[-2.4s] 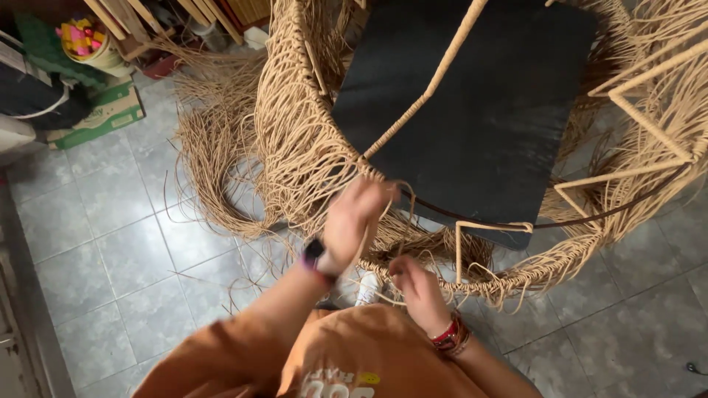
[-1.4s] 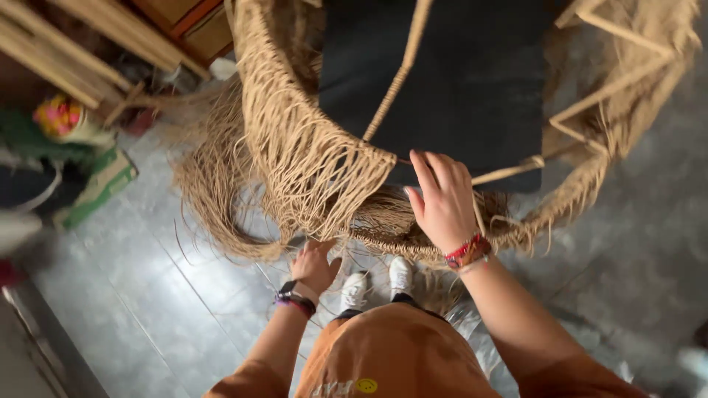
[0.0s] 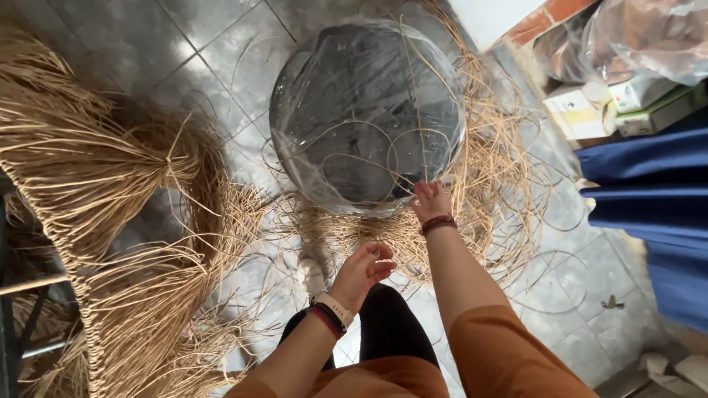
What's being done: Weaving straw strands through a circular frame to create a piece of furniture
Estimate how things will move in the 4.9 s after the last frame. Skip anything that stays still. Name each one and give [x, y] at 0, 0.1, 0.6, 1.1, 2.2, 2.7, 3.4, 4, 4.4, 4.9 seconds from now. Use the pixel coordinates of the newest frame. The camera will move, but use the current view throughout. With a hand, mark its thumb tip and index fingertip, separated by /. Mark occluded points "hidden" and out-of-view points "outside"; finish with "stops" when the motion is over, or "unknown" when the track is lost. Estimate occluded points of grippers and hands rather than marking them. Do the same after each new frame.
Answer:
tan straw strand: [424, 171] [427, 170] [459, 381] outside outside outside outside outside outside outside
left hand: [375, 254]/[385, 246] [377, 258]/[386, 254] [456, 274]/[474, 281] outside [518, 357]/[535, 365] outside outside outside outside outside
right hand: [437, 180]/[429, 184] [443, 181]/[435, 176] outside [497, 379]/[477, 367] outside outside outside outside outside outside

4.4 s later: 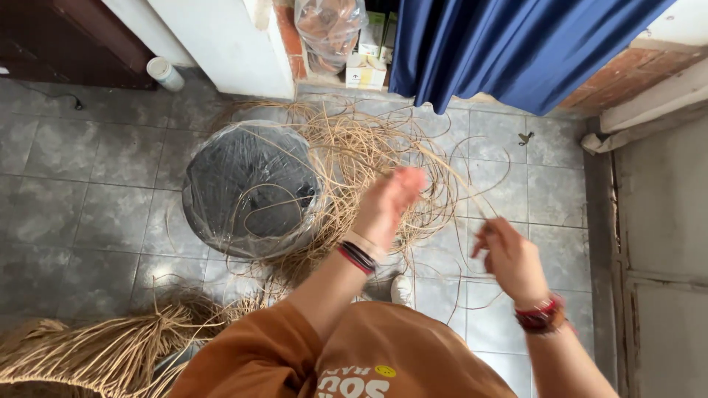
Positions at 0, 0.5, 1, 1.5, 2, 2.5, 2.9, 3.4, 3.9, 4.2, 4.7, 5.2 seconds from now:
tan straw strand: [465, 188] [456, 230] [463, 212] [444, 232] [446, 237] [477, 251] [517, 247] [437, 272] [317, 367] outside outside outside
left hand: [399, 170]/[416, 169] [443, 190]/[452, 195] [445, 205]/[461, 205] [425, 195]/[439, 187] [416, 193]/[434, 191] [462, 238]/[438, 263] [439, 241]/[454, 233] [439, 288]/[427, 283] [326, 381]/[320, 362] outside outside outside
right hand: [489, 236]/[476, 237] [485, 236]/[469, 240] [469, 225]/[453, 230] [469, 244]/[454, 251] [472, 261]/[460, 261] [502, 268]/[491, 266] [570, 270]/[567, 279] [441, 275]/[455, 272] [321, 372]/[321, 355] outside/[235, 397] outside outside

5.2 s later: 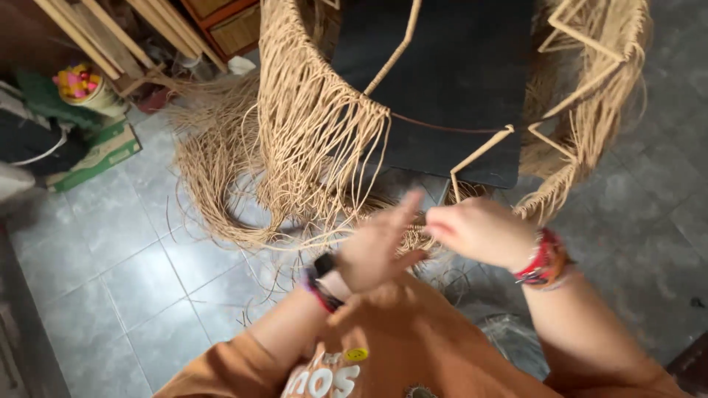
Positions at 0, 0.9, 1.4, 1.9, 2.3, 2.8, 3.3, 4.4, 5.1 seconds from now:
tan straw strand: [418, 228] [423, 221] [436, 220] [423, 130] [424, 162] [453, 145] [429, 149] [415, 146] [414, 147]
left hand: [431, 255]/[422, 191] [397, 227]/[397, 228] [418, 190]/[414, 154] [419, 147]/[412, 124] [438, 202]/[434, 191] [451, 139]/[448, 132] [435, 174]/[431, 169] [441, 203]/[447, 217] [418, 220]/[427, 228]
right hand: [433, 228]/[421, 227] [454, 219]/[447, 223] [483, 184]/[468, 187] [436, 123]/[429, 120] [441, 182]/[434, 170] [464, 159]/[462, 149] [443, 165]/[435, 167] [426, 161]/[418, 157] [418, 159]/[407, 156]

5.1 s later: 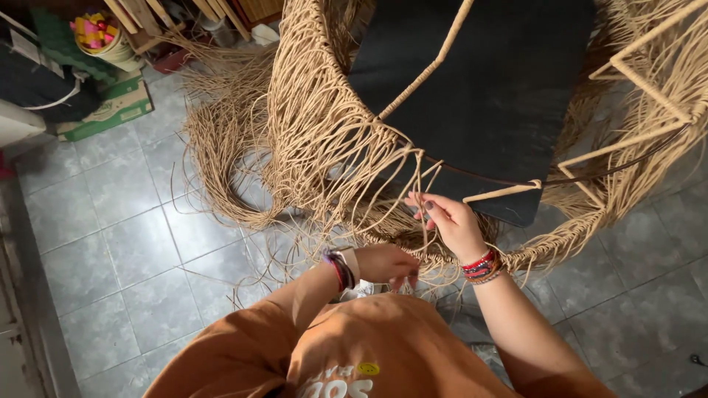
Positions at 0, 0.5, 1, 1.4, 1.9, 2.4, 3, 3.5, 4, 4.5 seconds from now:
tan straw strand: [419, 186] [417, 185] [417, 183] [420, 183] [414, 181] [417, 185] [418, 188] [435, 166] [421, 157] [425, 158]
left hand: [410, 264]/[418, 274] [406, 259]/[410, 264] [411, 229]/[425, 231] [408, 259]/[406, 264] [419, 228]/[432, 223] [422, 245]/[411, 232] [402, 240]/[398, 213] [429, 145]/[432, 147] [420, 90]/[417, 93] [413, 100]/[420, 98]
right hand: [420, 203]/[410, 196] [429, 199]/[410, 192] [421, 198]/[406, 191] [428, 200]/[411, 190] [414, 204]/[402, 192] [413, 201]/[402, 191] [421, 204]/[408, 213] [443, 202]/[431, 202] [429, 228]/[419, 230] [428, 234]/[416, 234]

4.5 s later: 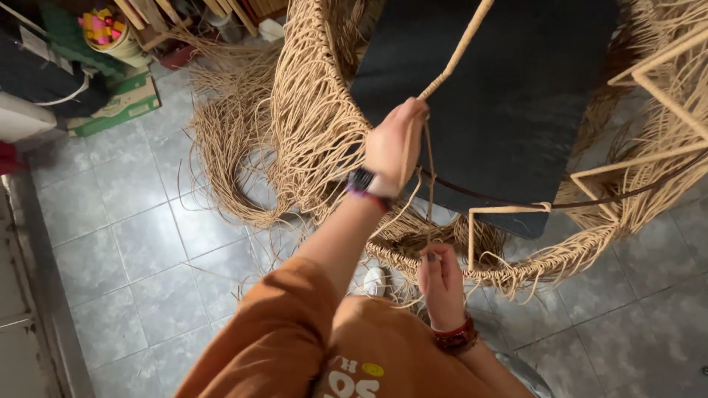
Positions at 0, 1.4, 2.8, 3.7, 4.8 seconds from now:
tan straw strand: [430, 177] [382, 182] hidden hidden hidden
left hand: [418, 117]/[426, 115] [302, 232]/[311, 213] outside outside outside
right hand: [432, 254]/[419, 254] [421, 193]/[433, 165] outside outside outside

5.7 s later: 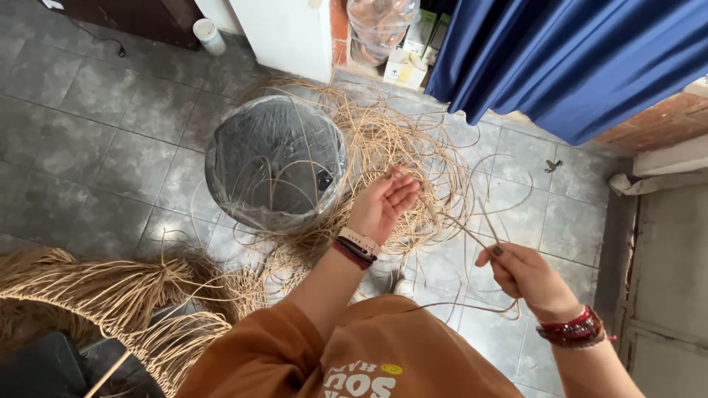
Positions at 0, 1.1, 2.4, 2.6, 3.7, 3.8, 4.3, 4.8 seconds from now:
tan straw strand: [467, 230] [489, 247] [487, 226] [472, 244] [460, 218] [454, 232] [444, 207] [450, 206]
left hand: [394, 176]/[403, 173] [400, 170]/[414, 163] [408, 168]/[425, 168] [475, 260]/[477, 264] [421, 166]/[434, 168] [400, 154]/[411, 168] [430, 195]/[449, 194] [456, 198]/[474, 192]
right hand: [494, 247]/[478, 255] [501, 249]/[486, 255] [516, 220]/[491, 218] [466, 213]/[443, 213] [470, 230]/[453, 239] [468, 237]/[452, 242] [458, 218]/[445, 204] [460, 227]/[452, 210]

